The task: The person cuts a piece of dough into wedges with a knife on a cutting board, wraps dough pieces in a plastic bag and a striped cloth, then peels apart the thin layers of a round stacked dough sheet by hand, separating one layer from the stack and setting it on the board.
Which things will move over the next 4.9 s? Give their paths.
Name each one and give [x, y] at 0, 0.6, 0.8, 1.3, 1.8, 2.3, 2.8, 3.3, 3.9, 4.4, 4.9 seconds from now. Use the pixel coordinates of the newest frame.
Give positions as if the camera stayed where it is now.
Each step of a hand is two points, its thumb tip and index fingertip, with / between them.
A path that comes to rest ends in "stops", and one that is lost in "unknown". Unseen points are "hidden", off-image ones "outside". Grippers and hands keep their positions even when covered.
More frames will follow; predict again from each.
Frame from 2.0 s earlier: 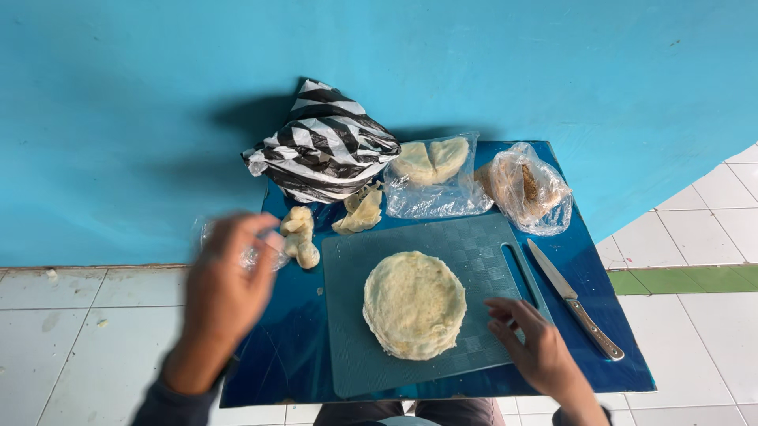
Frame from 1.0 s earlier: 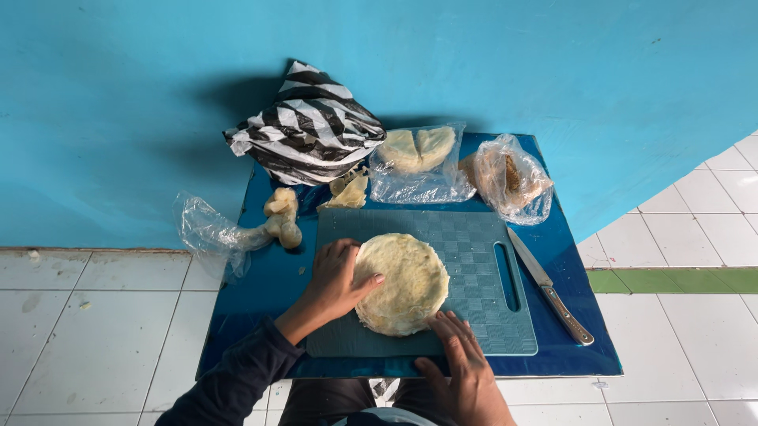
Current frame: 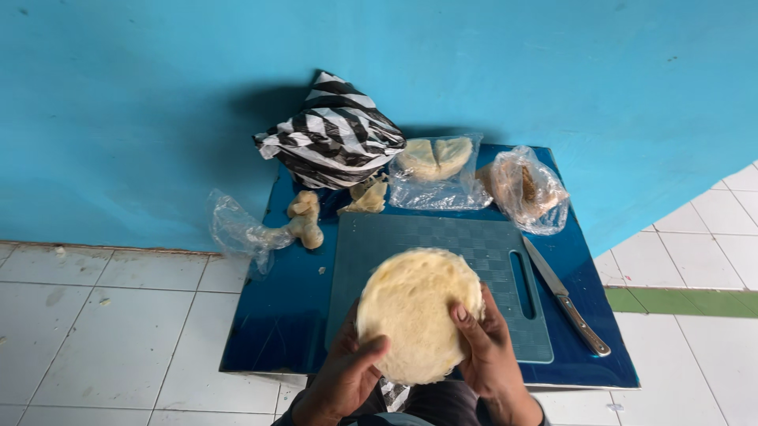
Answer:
stack of round dough sheets: [418, 315] [379, 292] [391, 292] [396, 296] [405, 304] [388, 307] [385, 311] [372, 322] [355, 326] [345, 309] [339, 308]
thin round dough sheet: hidden hidden hidden hidden [421, 332] [403, 321] [412, 313] [420, 319] [428, 324] [470, 325] [468, 251]
left hand: [378, 335]/[383, 293] [368, 315]/[361, 288] [389, 332]/[379, 299] [397, 341]/[384, 308] [406, 346]/[392, 316] [395, 344]/[358, 294] [379, 323]/[376, 301] [345, 309]/[359, 299] [318, 315]/[330, 301] [303, 309]/[309, 292] [296, 311]/[301, 299]
right hand: [458, 310]/[455, 281] [400, 311]/[394, 294] [402, 346]/[407, 321] [404, 361]/[405, 341] [425, 343]/[427, 328] [403, 344]/[404, 335] [411, 325]/[414, 304] [442, 294]/[440, 300] [471, 295]/[465, 302] [515, 291]/[506, 292] [460, 275]/[452, 266]

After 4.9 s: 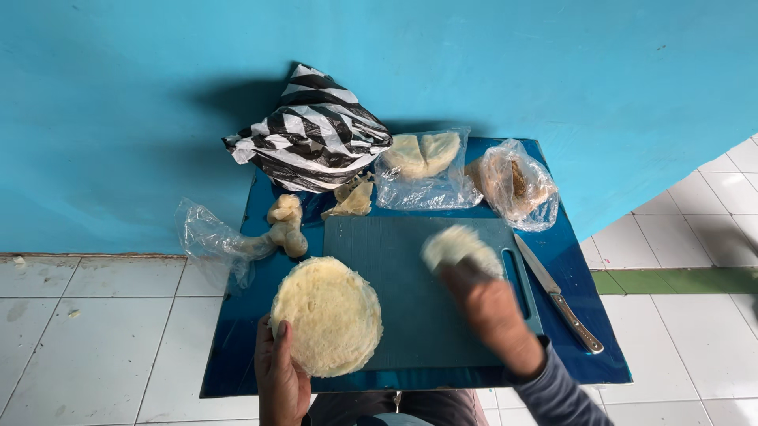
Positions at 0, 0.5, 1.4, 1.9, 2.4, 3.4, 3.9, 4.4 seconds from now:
stack of round dough sheets: [327, 316] [340, 317] [362, 324] [364, 324] [364, 321] [357, 337] [349, 342] [343, 338]
thin round dough sheet: [459, 252] [459, 280] stops
thin round dough sheet: hidden hidden hidden [377, 356] [383, 344] [386, 328] [403, 340] [432, 336]
left hand: [282, 323]/[286, 308] [288, 331]/[303, 309] [351, 351]/[343, 318] [347, 350]/[345, 318] [374, 363]/[348, 317] [342, 346]/[340, 322] [315, 336]/[324, 318] [303, 329]/[314, 313]
right hand: [452, 276]/[443, 267] [403, 341]/[403, 315] [381, 368]/[377, 352] [385, 366]/[384, 356] [397, 339]/[391, 329] [398, 315]/[393, 313] [420, 313]/[416, 315] [474, 310]/[467, 316]

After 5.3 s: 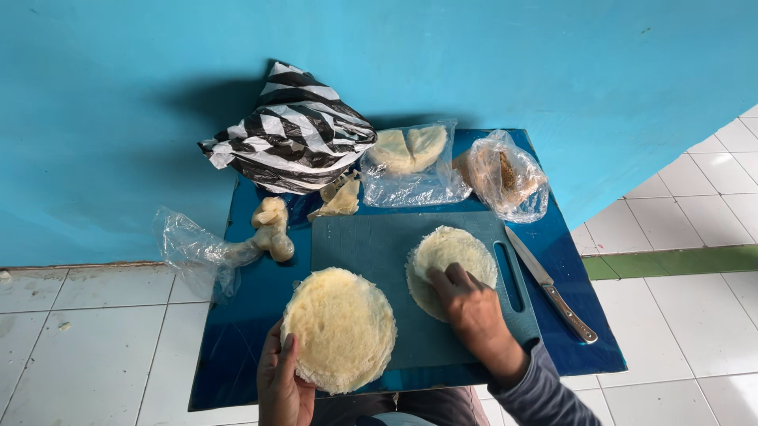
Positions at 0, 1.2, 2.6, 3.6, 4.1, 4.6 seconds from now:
stack of round dough sheets: [339, 329] [364, 321] [371, 320] [385, 327] [382, 330] [371, 329]
left hand: [291, 334]/[293, 314] [356, 369]/[332, 312] [369, 366]/[346, 316] [388, 371]/[373, 325] [379, 372]/[366, 331] [371, 361]/[348, 324]
right hand: [441, 285]/[430, 269] [362, 390]/[367, 347] [386, 382]/[387, 358] [409, 367]/[405, 364] [403, 352]/[404, 345] [401, 349]/[398, 334]

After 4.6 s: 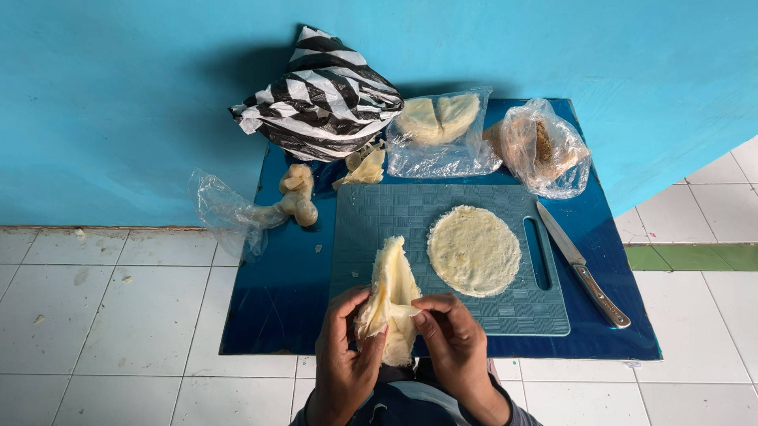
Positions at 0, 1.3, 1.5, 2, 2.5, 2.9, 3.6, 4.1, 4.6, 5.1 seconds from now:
stack of round dough sheets: [388, 296] [400, 301] [391, 306] [388, 304] [383, 315] [377, 319] [359, 301] [363, 298] [353, 291] [369, 308]
thin round dough sheet: [403, 312] [411, 325] [403, 324] [401, 330] [402, 337] [394, 338] [392, 315] [395, 314] [404, 314] [400, 309]
left hand: [386, 325]/[366, 289] [385, 334]/[375, 316] [399, 343]/[365, 303] [382, 326]/[365, 307] [372, 334]/[355, 314] [359, 322]/[351, 305] [330, 304]/[334, 291] [331, 312]/[330, 296] [308, 303]/[313, 289] [345, 329]/[335, 314]
right hand: [417, 317]/[416, 303] [416, 314]/[413, 298] [404, 327]/[402, 321] [409, 322]/[407, 307] [411, 321]/[410, 303] [404, 324]/[399, 314] [407, 288]/[408, 282] [401, 294]/[405, 283] [440, 291]/[437, 292] [392, 307]/[420, 277]

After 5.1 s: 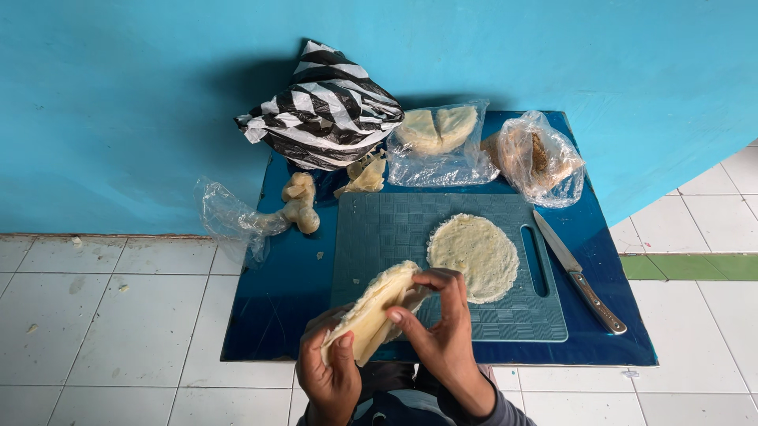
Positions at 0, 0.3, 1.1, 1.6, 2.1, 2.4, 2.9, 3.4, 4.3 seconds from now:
stack of round dough sheets: [370, 315] [368, 315] [372, 318] [350, 312] [313, 300] [316, 297] [324, 295] [324, 295] [340, 295]
thin round dough sheet: [400, 316] [396, 321] [387, 336] [386, 340] [392, 369] [433, 372] [465, 248] [470, 256] [471, 258]
left hand: [346, 335]/[336, 321] [344, 338]/[333, 324] [351, 345]/[339, 333] [310, 335]/[300, 324] [256, 330]/[259, 311] [259, 317]/[263, 298] [275, 310]/[278, 295] [275, 305]/[275, 295] [296, 317]/[297, 291]
right hand: [392, 313]/[420, 284] [393, 302]/[405, 294] [395, 306]/[409, 296] [398, 313]/[404, 304] [394, 358]/[395, 350] [430, 336]/[434, 330] [453, 266]/[441, 250] [484, 292]/[479, 276] [409, 334]/[406, 303]

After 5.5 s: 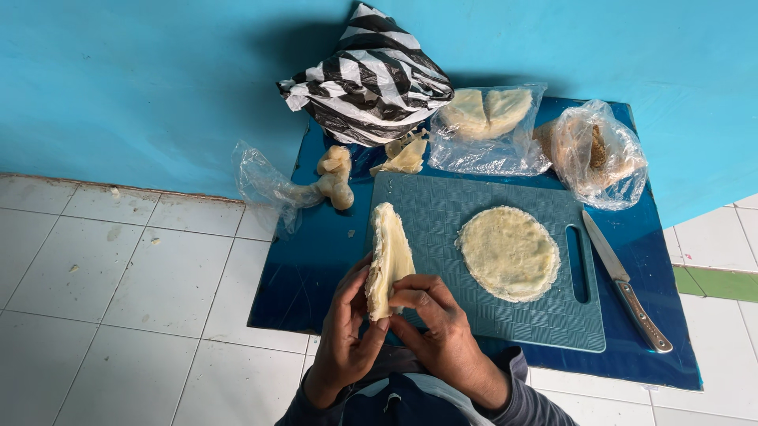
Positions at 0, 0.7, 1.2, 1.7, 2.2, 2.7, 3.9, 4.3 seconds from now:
stack of round dough sheets: [388, 260] [387, 263] [389, 261] [387, 256] [389, 266] [400, 266] [402, 281] [389, 288]
thin round dough sheet: hidden hidden hidden [397, 295] [410, 283] [411, 289] [414, 295] [412, 302]
left hand: [383, 317]/[366, 269] [391, 315]/[362, 272] [388, 308]/[373, 275] [403, 316]/[375, 272] [382, 311]/[363, 280] [396, 314]/[379, 289] [385, 313]/[376, 281] [381, 307]/[371, 288]
right hand: [384, 323]/[390, 301] [398, 306]/[398, 293] [390, 317]/[393, 300] [395, 292]/[399, 283] [422, 277]/[419, 270] [407, 297]/[412, 276] [409, 298]/[422, 279] [430, 287]/[431, 286]

